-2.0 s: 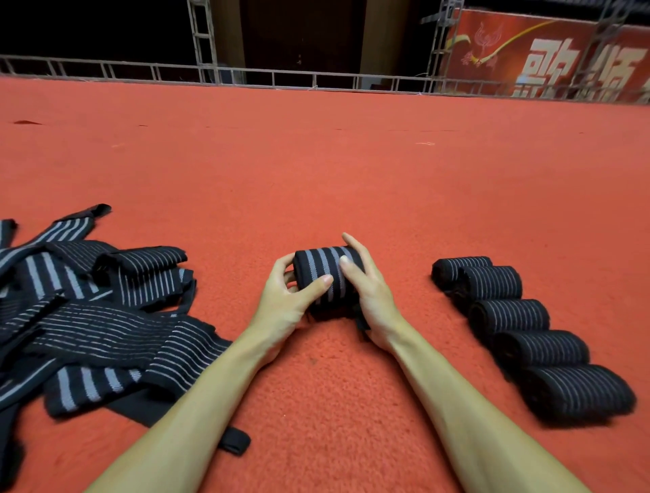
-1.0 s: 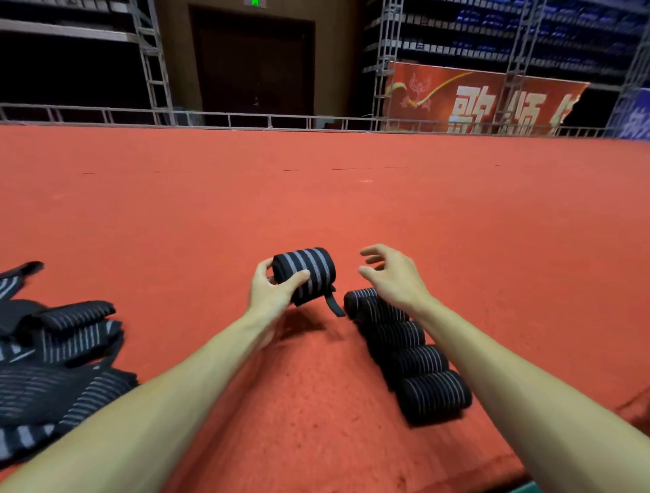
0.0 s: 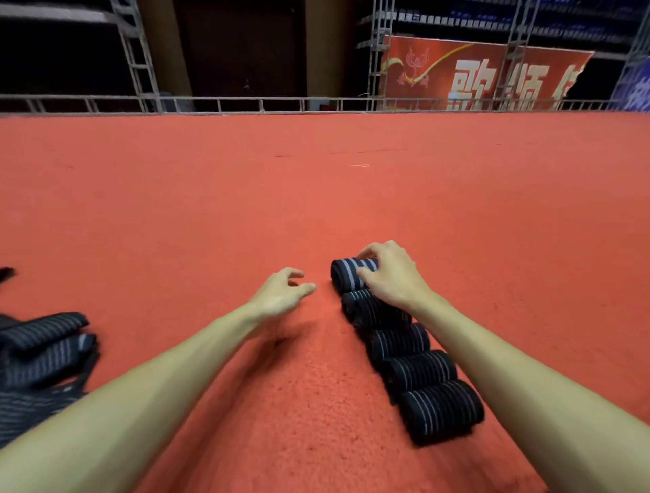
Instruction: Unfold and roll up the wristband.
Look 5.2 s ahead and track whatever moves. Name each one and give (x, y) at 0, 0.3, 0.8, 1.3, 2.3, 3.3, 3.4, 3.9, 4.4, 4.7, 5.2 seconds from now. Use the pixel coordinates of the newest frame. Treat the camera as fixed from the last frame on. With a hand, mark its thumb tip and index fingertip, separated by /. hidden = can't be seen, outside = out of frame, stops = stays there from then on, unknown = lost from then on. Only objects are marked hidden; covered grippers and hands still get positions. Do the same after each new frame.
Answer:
black wristband with thin stripes: (30, 409) (30, 409) (73, 415) (147, 396) (221, 454) outside outside hidden outside (254, 489) (263, 471)
left hand: (314, 285)/(305, 275) (189, 345)/(198, 328) outside/(5, 424) (81, 452)/(94, 396) (90, 467)/(104, 452) (50, 437)/(55, 419) (36, 430)/(23, 383) outside (242, 425)/(255, 427) (259, 388)/(237, 410) (257, 380)/(259, 362)
right hand: (361, 270)/(356, 260) (242, 330)/(242, 314) (47, 457)/(89, 411) (222, 372)/(199, 380) (153, 409)/(167, 407) (116, 425)/(138, 420) (114, 392)/(147, 408) (122, 179)/(134, 198) (278, 265)/(287, 263) (282, 289)/(291, 285) (274, 320)/(283, 304)

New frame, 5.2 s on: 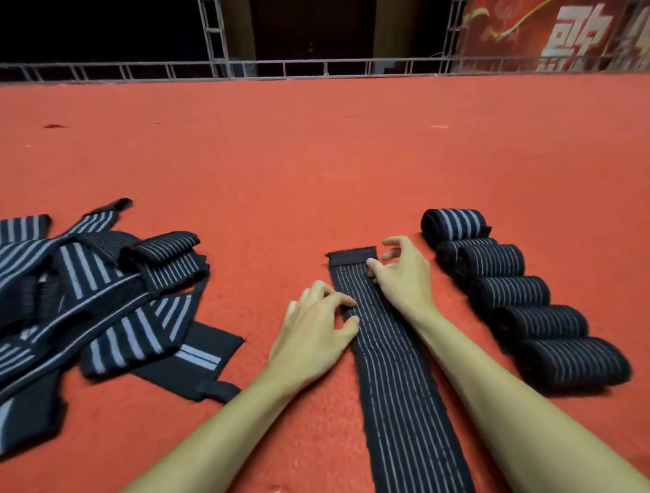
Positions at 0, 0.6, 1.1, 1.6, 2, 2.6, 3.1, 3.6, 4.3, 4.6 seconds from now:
black wristband with thin stripes: (398, 376) (167, 391) stops
black wristband with thin stripes: (162, 256) (162, 256) (162, 256) (157, 259) (151, 259) (226, 347) (272, 358) (278, 372) (227, 288) hidden
left hand: (359, 310)/(359, 296) (241, 339)/(262, 333) (106, 379)/(122, 350) (108, 359)/(115, 352) (104, 355)/(112, 354) (126, 342)/(143, 333) (183, 326)/(189, 301) (159, 322)/(161, 293) (210, 317)/(230, 212) (233, 285)/(201, 253)
right hand: (369, 261)/(379, 246) (291, 301)/(282, 287) (181, 327)/(199, 330) (159, 280)/(187, 265) (152, 253)/(160, 256) (263, 371)/(271, 374) (240, 305)/(238, 299) (197, 293)/(215, 303) (251, 155)/(209, 115) outside

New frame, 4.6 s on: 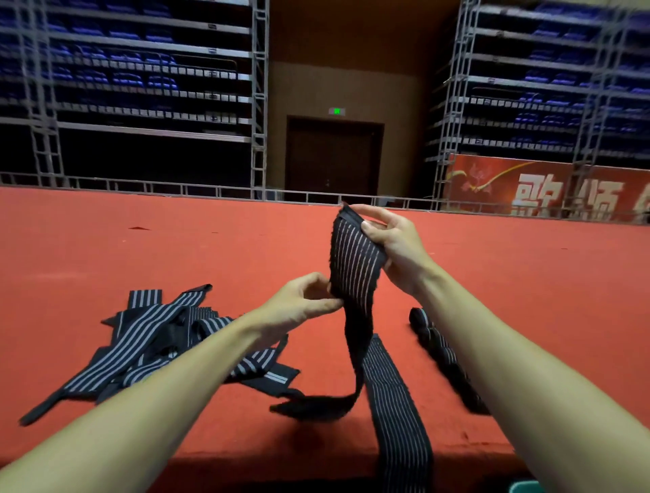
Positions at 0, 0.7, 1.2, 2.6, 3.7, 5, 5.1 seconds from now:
black wristband with thin stripes: (394, 412) (394, 412) (394, 412) (390, 373) (329, 402) (329, 384) (331, 378)
black wristband with thin stripes: (357, 300) (350, 392) (333, 401) (332, 423) (332, 423) hidden hidden
left hand: (342, 304)/(335, 295) (338, 376)/(340, 372) (320, 369)/(317, 353) (381, 363)/(373, 356) (312, 335)/(317, 333) (317, 322)/(318, 319) (320, 314)/(320, 309)
right hand: (359, 228)/(350, 212) (340, 308)/(349, 303) (331, 328)/(333, 326) (386, 295)/(387, 290) (338, 347)/(334, 344) (335, 327)/(333, 321) (338, 316)/(336, 311)

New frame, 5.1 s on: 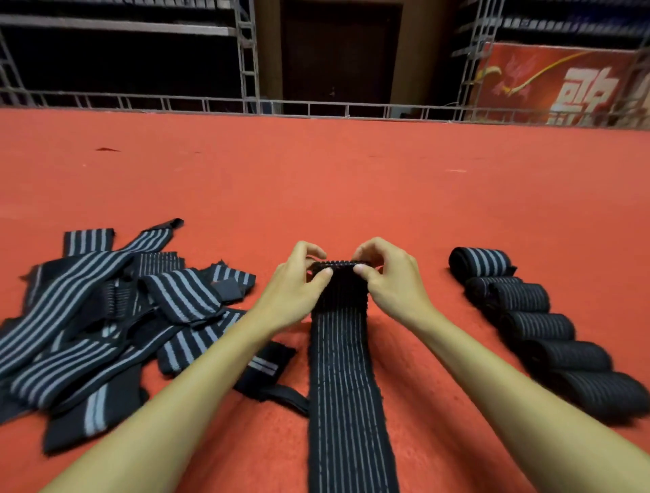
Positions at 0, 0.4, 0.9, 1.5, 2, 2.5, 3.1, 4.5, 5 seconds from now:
black wristband with thin stripes: (345, 371) (413, 443) (366, 381) (357, 374) (356, 372) (357, 375) (357, 370) (356, 357) (353, 351)
left hand: (327, 269)/(326, 260) (383, 232)/(404, 222) (345, 253)/(356, 244) (336, 293)/(348, 284) (337, 286)/(337, 276) (339, 295)/(347, 283) (336, 277)/(344, 278) (335, 282)/(343, 283) (340, 297)/(342, 273)
right hand: (355, 270)/(352, 263) (413, 205)/(411, 189) (382, 225)/(369, 253) (358, 277)/(356, 294) (356, 289)/(353, 279) (358, 275)/(355, 297) (351, 298)/(357, 285) (353, 306)/(364, 292) (355, 278)/(349, 290)

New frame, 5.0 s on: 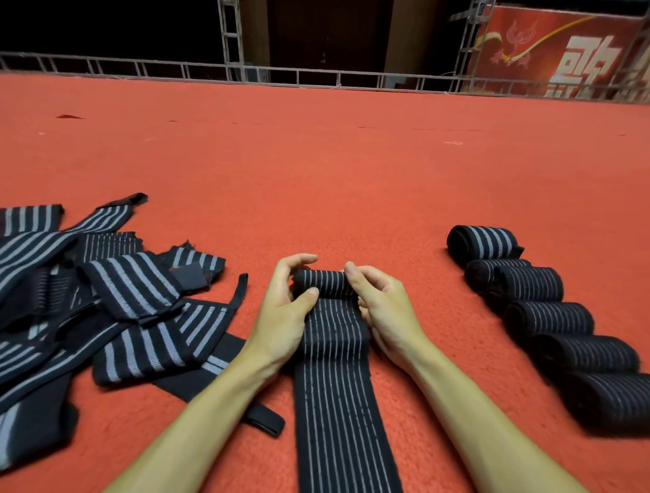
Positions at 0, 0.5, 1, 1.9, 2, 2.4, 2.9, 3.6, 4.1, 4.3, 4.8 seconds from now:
black wristband with thin stripes: (335, 351) (336, 341) (336, 338) (336, 332) (335, 328) (333, 315) (334, 302) (332, 294) (335, 289) (329, 284) (342, 277)
black wristband with thin stripes: (325, 283) (331, 284) (328, 283) (333, 282) (333, 282) (328, 284) (334, 279) (330, 280) (335, 282) (329, 284) (342, 277)
left hand: (321, 286)/(322, 258) (322, 276)/(322, 259) (319, 293)/(316, 252) (323, 274)/(313, 259) (325, 277)/(313, 259) (323, 293)/(323, 266) (331, 272)/(319, 265) (316, 298)/(319, 258) (321, 275)/(315, 263) (320, 289)/(309, 259) (331, 288)/(318, 257)
right hand: (338, 264)/(332, 278) (335, 290)/(339, 272) (339, 276)/(332, 266) (342, 301)/(342, 270) (346, 290)/(341, 262) (345, 262)/(337, 271) (346, 290)/(351, 267) (346, 264)/(340, 269) (340, 294)/(349, 260) (344, 279)/(344, 257) (356, 271)/(359, 253)

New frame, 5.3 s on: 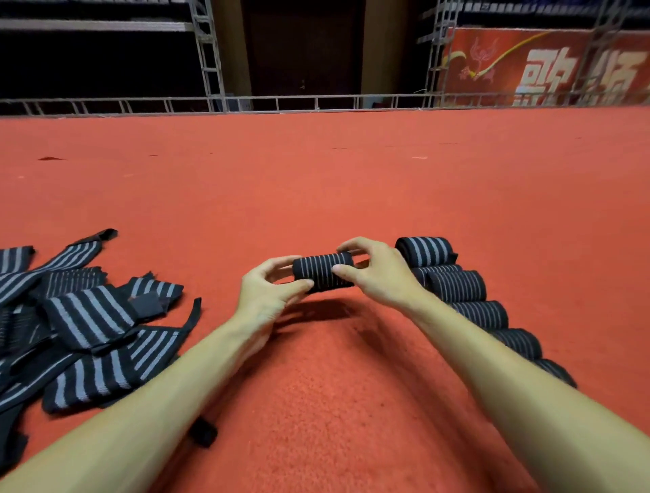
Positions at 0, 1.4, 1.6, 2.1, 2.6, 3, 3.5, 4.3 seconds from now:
black wristband with thin stripes: (323, 271) (373, 273) stops
black wristband with thin stripes: (323, 271) (373, 273) stops
black wristband with wide grey stripes and loop: (112, 368) (128, 363) (129, 360) (161, 340) (265, 347) (273, 339) (263, 340) (269, 340)
grey-striped black wristband with velcro patch: (4, 400) (4, 400) (4, 400) (4, 400) (106, 379) (122, 368) (133, 379) (118, 399)
left hand: (313, 287)/(303, 262) (101, 359)/(120, 350) (111, 358)/(129, 346) (102, 358)/(124, 335) (171, 362)/(181, 332) (221, 350)/(208, 320) (60, 291)/(73, 296) (100, 397)/(79, 394)
right hand: (334, 265)/(335, 248) (171, 346)/(192, 355) (161, 344)/(190, 356) (235, 304)/(237, 297) (338, 301)/(339, 289) (241, 343)/(244, 327) (223, 339)/(241, 336) (231, 345)/(240, 336)

